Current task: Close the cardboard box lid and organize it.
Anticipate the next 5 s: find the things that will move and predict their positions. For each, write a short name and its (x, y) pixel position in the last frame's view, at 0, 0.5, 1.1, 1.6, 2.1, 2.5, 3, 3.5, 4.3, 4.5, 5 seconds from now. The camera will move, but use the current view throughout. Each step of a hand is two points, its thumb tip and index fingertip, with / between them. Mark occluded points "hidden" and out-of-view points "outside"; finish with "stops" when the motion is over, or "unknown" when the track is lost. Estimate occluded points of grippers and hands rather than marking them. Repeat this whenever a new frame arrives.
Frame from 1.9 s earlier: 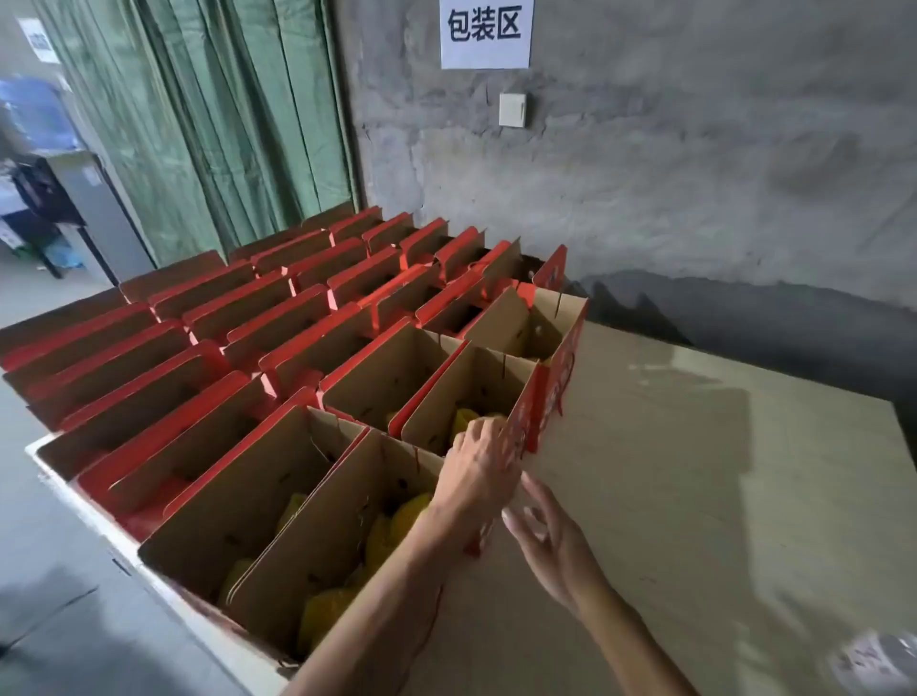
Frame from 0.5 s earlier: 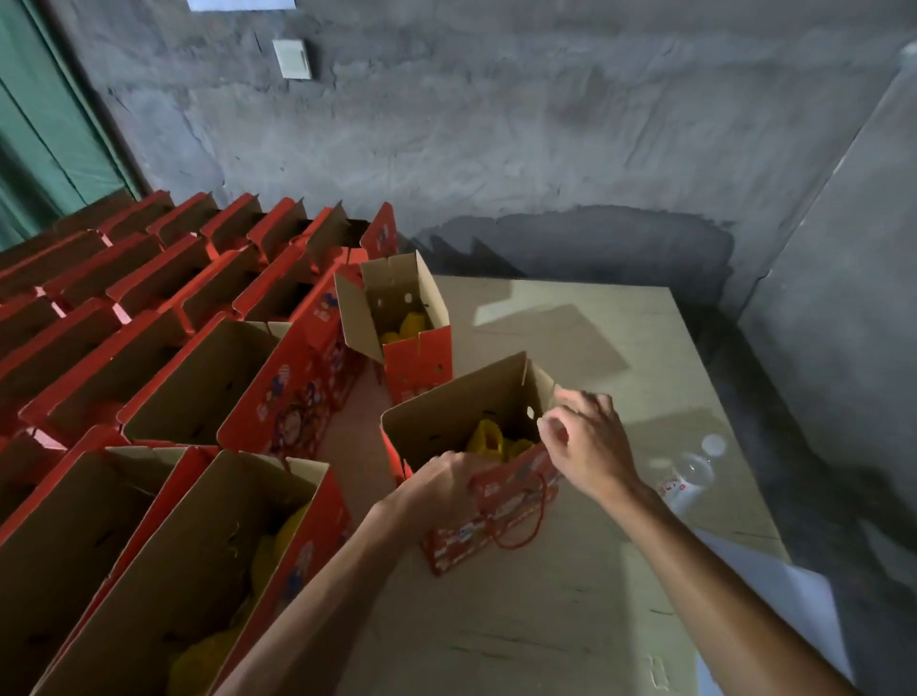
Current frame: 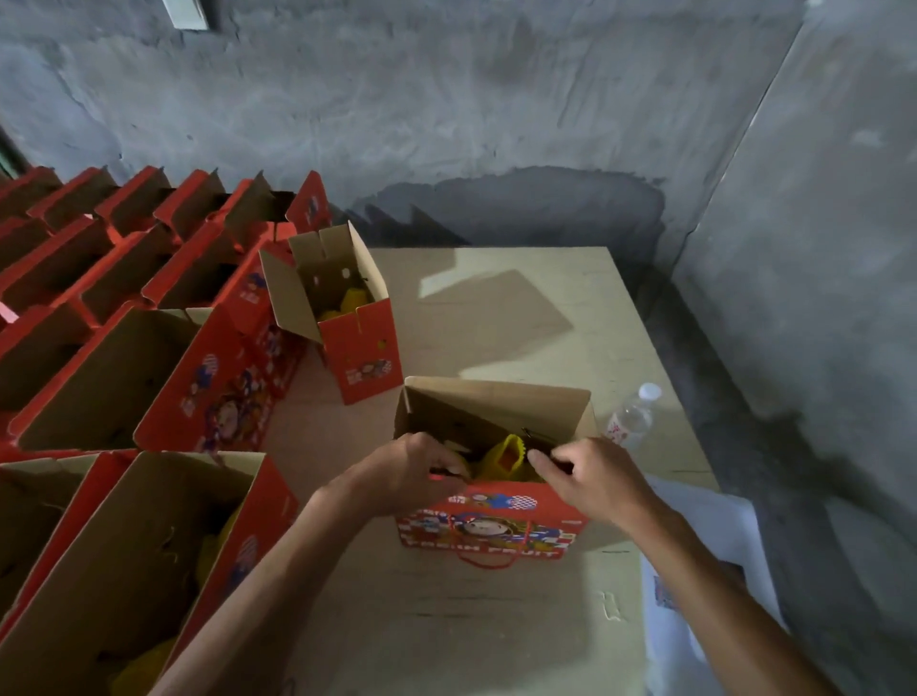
left hand: (467, 481)/(470, 485) (432, 430)/(428, 412) (428, 423)/(435, 428) (423, 435)/(416, 404) (420, 438)/(412, 418) (444, 468)/(431, 430) (453, 466)/(440, 418) (451, 460)/(461, 413) (451, 462)/(440, 413) (408, 446)/(372, 396) (387, 424)/(433, 448)
right hand: (532, 449)/(568, 484) (569, 438)/(567, 418) (571, 441)/(567, 442) (561, 446)/(590, 403) (549, 454)/(571, 431) (551, 459)/(566, 451) (543, 472)/(546, 426) (541, 468)/(553, 431) (548, 480)/(547, 458) stops

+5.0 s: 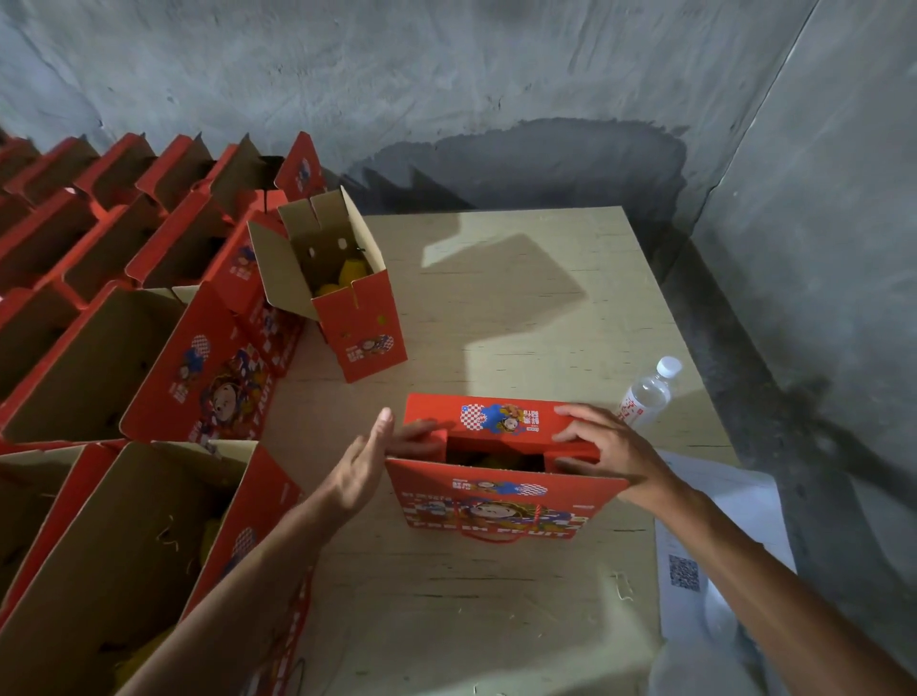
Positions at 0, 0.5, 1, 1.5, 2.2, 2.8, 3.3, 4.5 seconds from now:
left hand: (384, 408)/(435, 431) (385, 422)/(429, 438) (403, 394)/(448, 440) (467, 422)/(461, 407) (514, 503)/(480, 427) (512, 504)/(488, 428) (510, 503)/(490, 427) (475, 431)/(459, 432)
right hand: (556, 459)/(557, 440) (567, 458)/(576, 455) (634, 413)/(580, 436) (568, 407)/(581, 419) (508, 468)/(544, 433) (534, 442)/(537, 435) (531, 438)/(541, 444) (528, 432)/(536, 433)

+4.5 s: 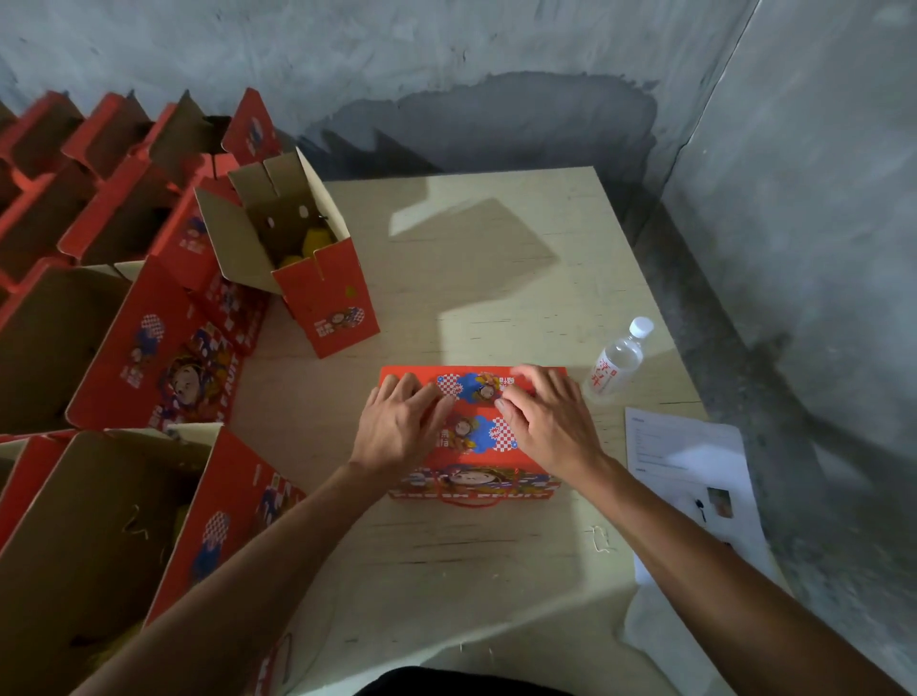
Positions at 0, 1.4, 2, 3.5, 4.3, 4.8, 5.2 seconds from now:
red cardboard fruit box: (474, 432) (476, 430) (454, 434) (411, 459) (501, 271) (550, 243) (572, 211)
left hand: (451, 401)/(435, 403) (416, 400)/(395, 377) (416, 385)/(375, 394) (388, 332)/(394, 353) (522, 313)/(469, 244) (575, 248)/(535, 209) (580, 205)/(563, 181)
right hand: (505, 399)/(513, 399) (541, 398)/(568, 371) (500, 426)/(531, 436) (384, 360)/(380, 388) (509, 169)/(494, 189) (570, 146)/(560, 166) (583, 192)/(585, 195)

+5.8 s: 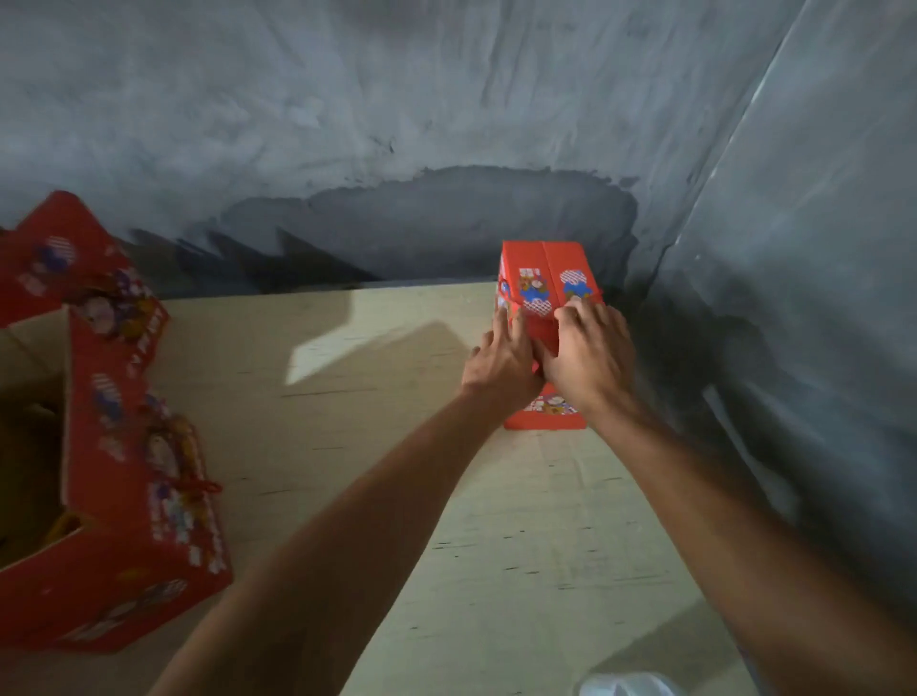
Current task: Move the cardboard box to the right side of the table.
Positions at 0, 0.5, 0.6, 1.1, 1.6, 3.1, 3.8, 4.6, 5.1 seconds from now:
red cardboard fruit box: (93, 481) (80, 482) (95, 482) (123, 491) (260, 650) outside outside outside outside
left hand: (537, 359)/(521, 314) outside outside outside outside outside outside outside outside
right hand: (538, 335)/(564, 322) (13, 499)/(100, 443) outside/(54, 473) (96, 520)/(85, 570) outside outside outside outside outside

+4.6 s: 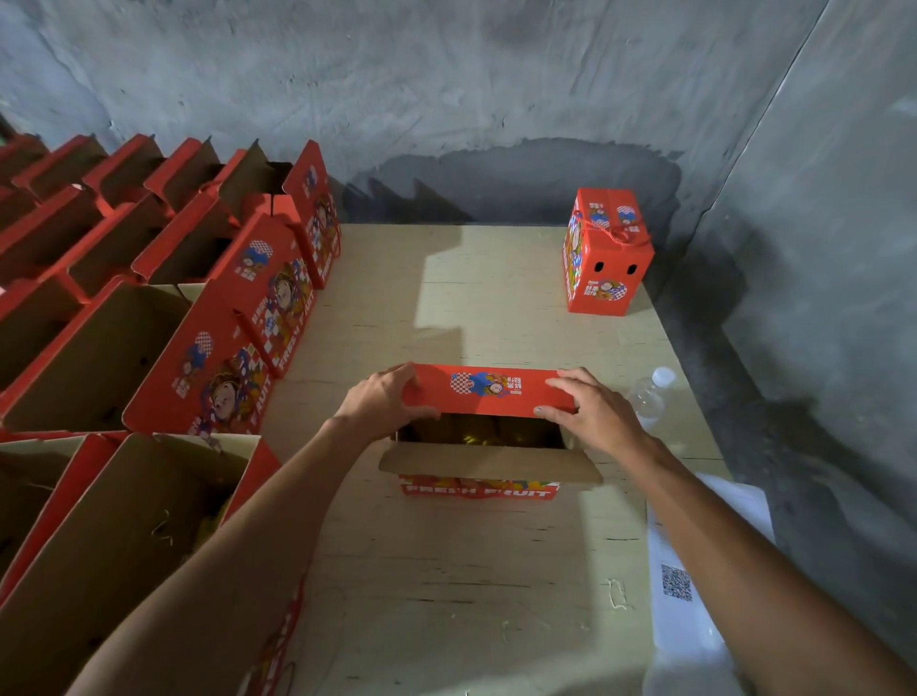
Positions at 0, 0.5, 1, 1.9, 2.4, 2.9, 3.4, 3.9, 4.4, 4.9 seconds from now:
left hand: (439, 410)/(417, 385) (435, 404)/(425, 375) (438, 408)/(426, 379) (429, 433)/(433, 423) (387, 452)/(420, 425) (433, 396)/(411, 363) (474, 450)/(449, 391) (477, 448)/(453, 379) (482, 454)/(458, 393) (479, 453)/(464, 390)
right hand: (537, 409)/(548, 380) (537, 413)/(565, 393) (570, 374)/(566, 383) (551, 426)/(544, 415) (595, 467)/(555, 422) (550, 404)/(572, 371) (527, 411)/(543, 395) (514, 414)/(543, 394) (516, 401)/(535, 405) (520, 395)/(529, 401)

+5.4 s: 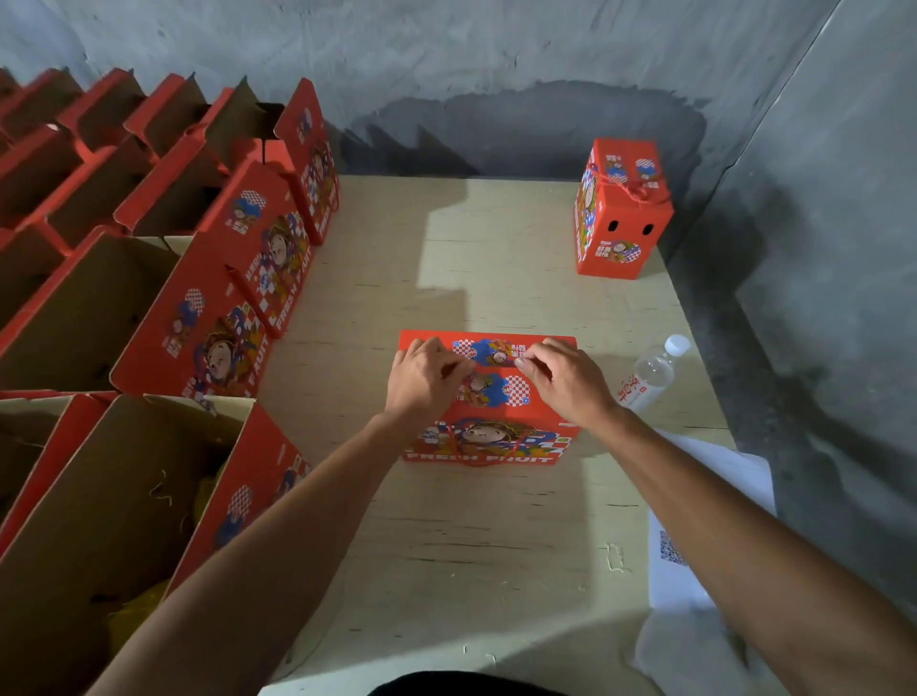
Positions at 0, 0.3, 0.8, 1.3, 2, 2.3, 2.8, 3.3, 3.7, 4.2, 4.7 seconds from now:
red cardboard fruit box: (487, 397) (487, 400) (486, 397) (487, 396) (486, 397) (487, 397) (485, 397) (484, 399) (491, 414) (494, 432) (502, 424)
left hand: (470, 359)/(466, 369) (473, 357)/(456, 368) (436, 363)/(421, 373) (428, 361)/(420, 373) (429, 363)/(421, 370) (429, 357)/(421, 370) (433, 364)/(423, 366) (441, 355)/(430, 360) (481, 372)/(475, 344) (504, 390)/(505, 361) (504, 402)/(522, 365)
right hand: (522, 361)/(533, 366) (518, 363)/(534, 369) (549, 364)/(555, 373) (550, 365)/(559, 380) (556, 360)/(569, 356) (549, 359)/(554, 372) (552, 361)/(560, 363) (497, 372)/(518, 366) (493, 389)/(514, 384) (482, 417)/(508, 407) (495, 429)/(496, 418)

